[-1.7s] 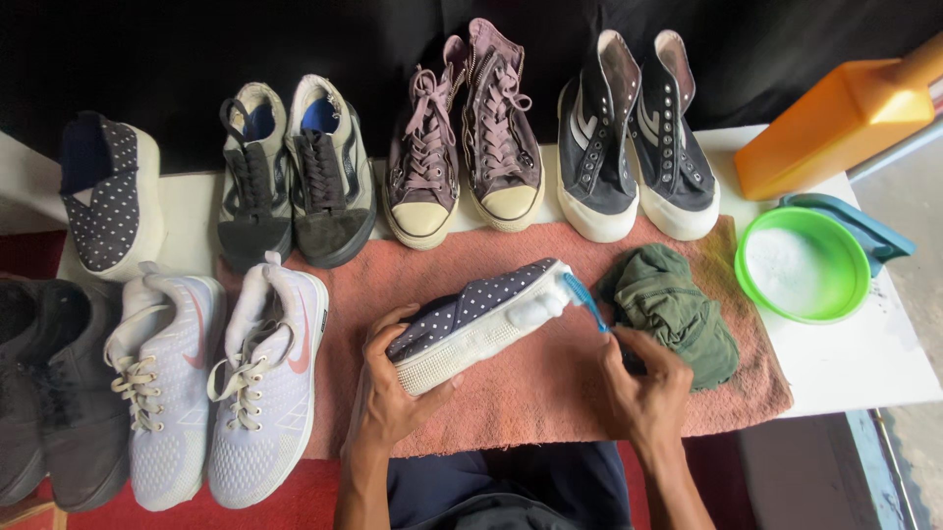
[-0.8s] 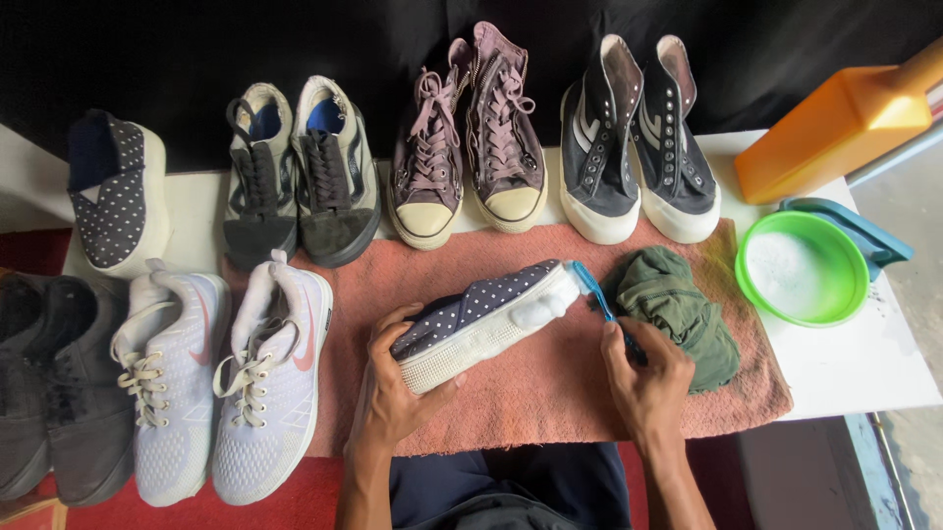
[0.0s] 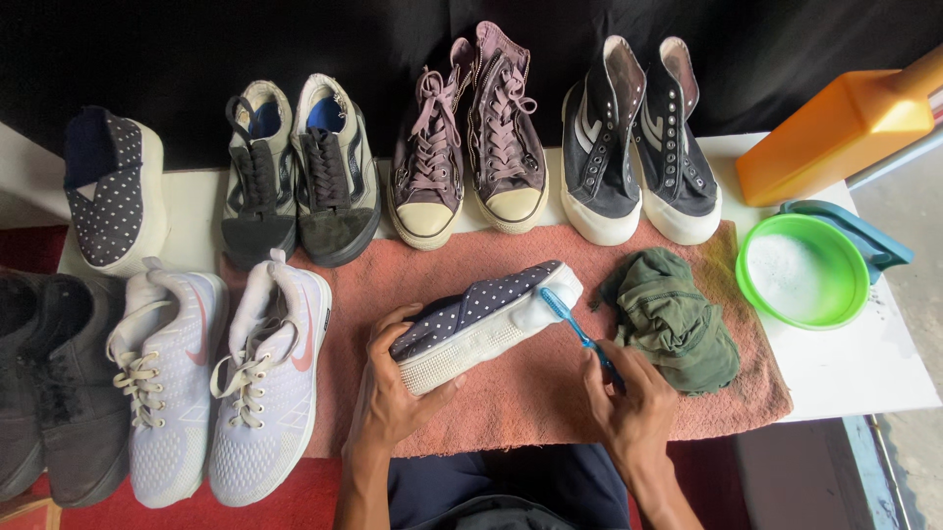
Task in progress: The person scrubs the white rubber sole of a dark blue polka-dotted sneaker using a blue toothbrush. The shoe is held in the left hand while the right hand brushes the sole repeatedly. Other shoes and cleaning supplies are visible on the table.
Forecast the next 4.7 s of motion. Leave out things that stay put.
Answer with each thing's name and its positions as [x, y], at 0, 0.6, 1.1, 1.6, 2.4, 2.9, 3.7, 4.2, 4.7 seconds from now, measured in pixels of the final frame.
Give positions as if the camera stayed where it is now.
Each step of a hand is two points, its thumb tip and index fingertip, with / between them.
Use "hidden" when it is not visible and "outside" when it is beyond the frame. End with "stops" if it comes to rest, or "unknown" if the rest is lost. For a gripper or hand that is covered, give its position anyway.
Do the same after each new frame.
blue toothbrush: [584, 337] [585, 336] [615, 318] [594, 325] [591, 329] [606, 321] [601, 320] [587, 335] [600, 322]
right hand: [589, 352]/[593, 351] [586, 354]/[591, 348] [618, 336]/[613, 336] [602, 342]/[602, 338] [596, 343]/[598, 345] [613, 338]/[608, 342] [608, 338]/[607, 336] [590, 353]/[594, 349] [609, 341]/[608, 339]

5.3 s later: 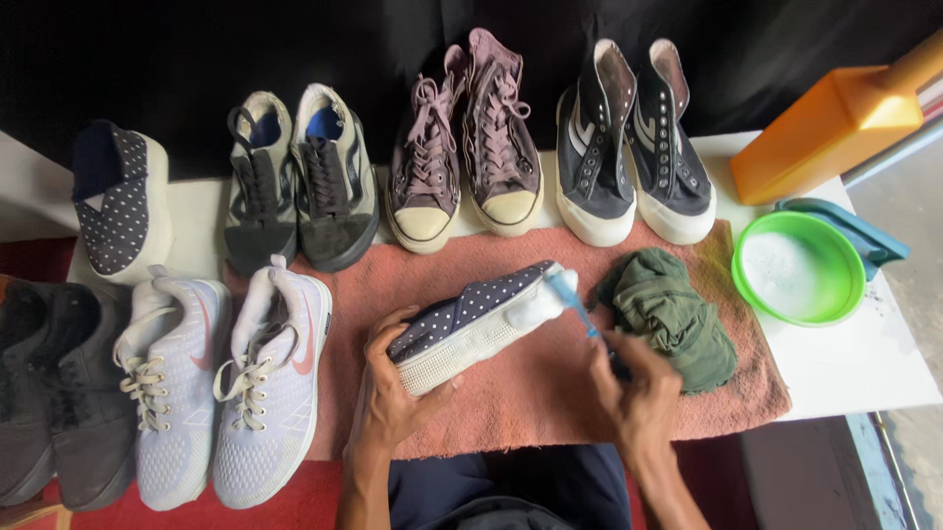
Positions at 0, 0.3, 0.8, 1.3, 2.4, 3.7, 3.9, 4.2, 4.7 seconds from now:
blue toothbrush: [589, 327] [588, 330] [593, 323] [571, 344] [587, 331] [560, 353] [566, 345] [616, 314] [571, 345]
right hand: [595, 345]/[596, 345] [590, 349]/[596, 345] [596, 340]/[599, 338] [572, 362]/[575, 358] [592, 347]/[597, 348] [564, 376]/[568, 366] [570, 365]/[576, 359] [621, 336]/[608, 338] [576, 361]/[577, 356]

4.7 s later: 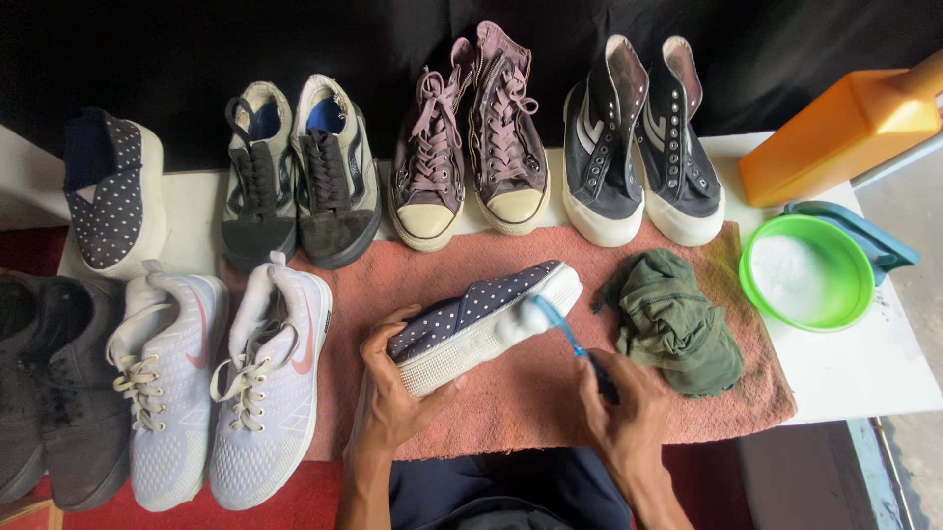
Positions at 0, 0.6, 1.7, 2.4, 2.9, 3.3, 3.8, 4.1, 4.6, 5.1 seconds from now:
blue toothbrush: [576, 347] [582, 340] [592, 332] [597, 333] [569, 348] [579, 340] [605, 325] stops
right hand: [582, 363]/[582, 359] [587, 357]/[588, 358] [596, 349]/[601, 347] [601, 349]/[603, 349] [576, 364]/[577, 357] [585, 358]/[588, 350] [610, 343]/[606, 339] [613, 340]/[608, 338] stops

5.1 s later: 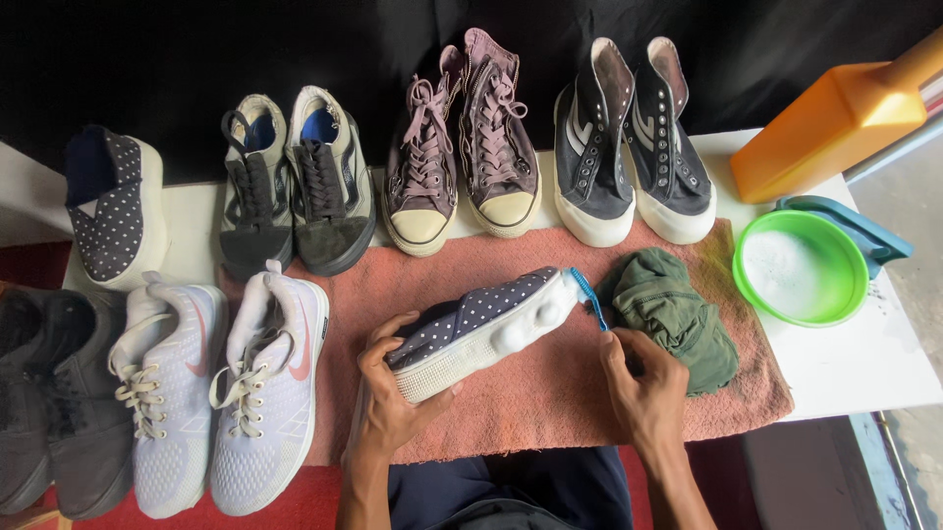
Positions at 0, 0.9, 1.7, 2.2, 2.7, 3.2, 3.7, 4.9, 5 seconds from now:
blue toothbrush: [601, 321] [591, 337] [596, 327] [604, 323] [601, 332] [588, 336] [599, 325] [590, 335] [597, 326]
right hand: [608, 337]/[602, 344] [599, 353]/[594, 353] [604, 346]/[598, 349] [611, 339]/[607, 343] [611, 349]/[607, 349] [594, 352]/[597, 346] [605, 342]/[604, 339] [599, 352]/[595, 352] [603, 341]/[601, 339]

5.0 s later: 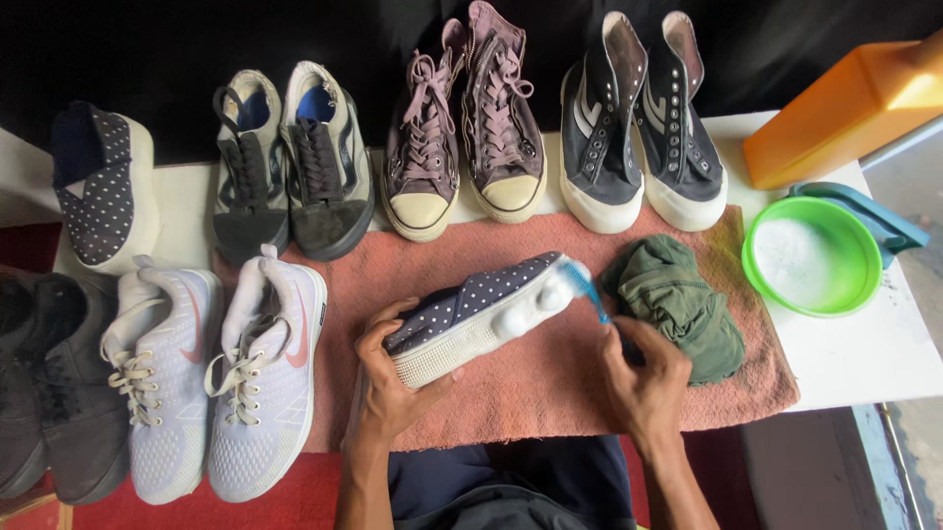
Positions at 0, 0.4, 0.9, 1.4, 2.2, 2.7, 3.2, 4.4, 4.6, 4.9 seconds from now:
blue toothbrush: [601, 314] [598, 317] [621, 303] [613, 310] [601, 311] [562, 355] [587, 315] [595, 327] [568, 341] [578, 341]
left hand: [458, 371]/[399, 327] [460, 369]/[399, 325] [465, 368]/[402, 329] [467, 367]/[404, 328] [452, 360]/[389, 308] [455, 360]/[394, 308] [455, 363]/[395, 306] [462, 367]/[402, 316] stops
right hand: [608, 329]/[605, 327] [609, 335]/[604, 333] [624, 318]/[617, 315] [616, 325]/[613, 320] [604, 332]/[593, 336] [570, 377]/[559, 389] [597, 334]/[600, 331] [601, 348]/[604, 339] [576, 364]/[578, 353] [581, 361]/[584, 352]

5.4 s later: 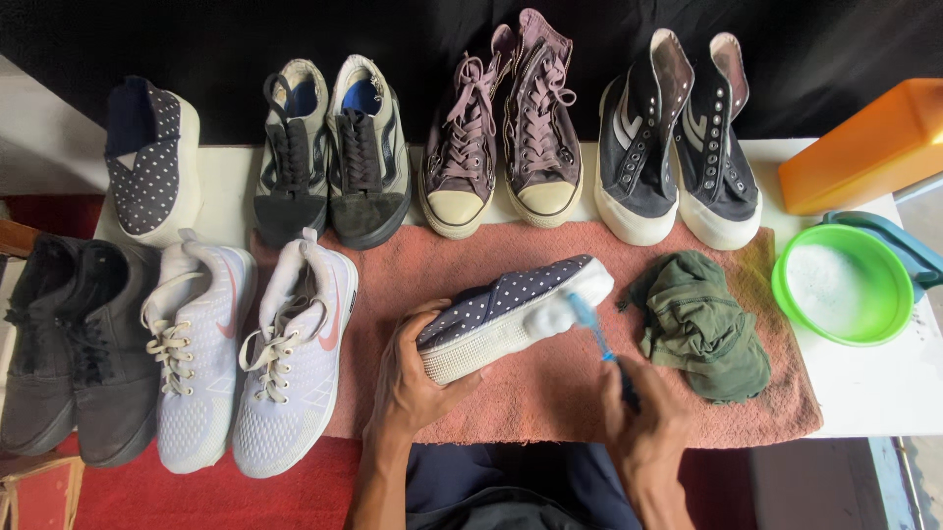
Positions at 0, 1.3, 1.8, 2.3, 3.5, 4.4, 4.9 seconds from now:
blue toothbrush: [604, 349] [625, 338] [599, 357] [630, 357] [584, 365] [548, 376] [567, 372]
right hand: [609, 371]/[611, 362] [628, 357]/[631, 355] [604, 376]/[607, 369] [635, 376]/[637, 368] [588, 384]/[592, 378] [557, 396]/[560, 389] [569, 394]/[574, 383]

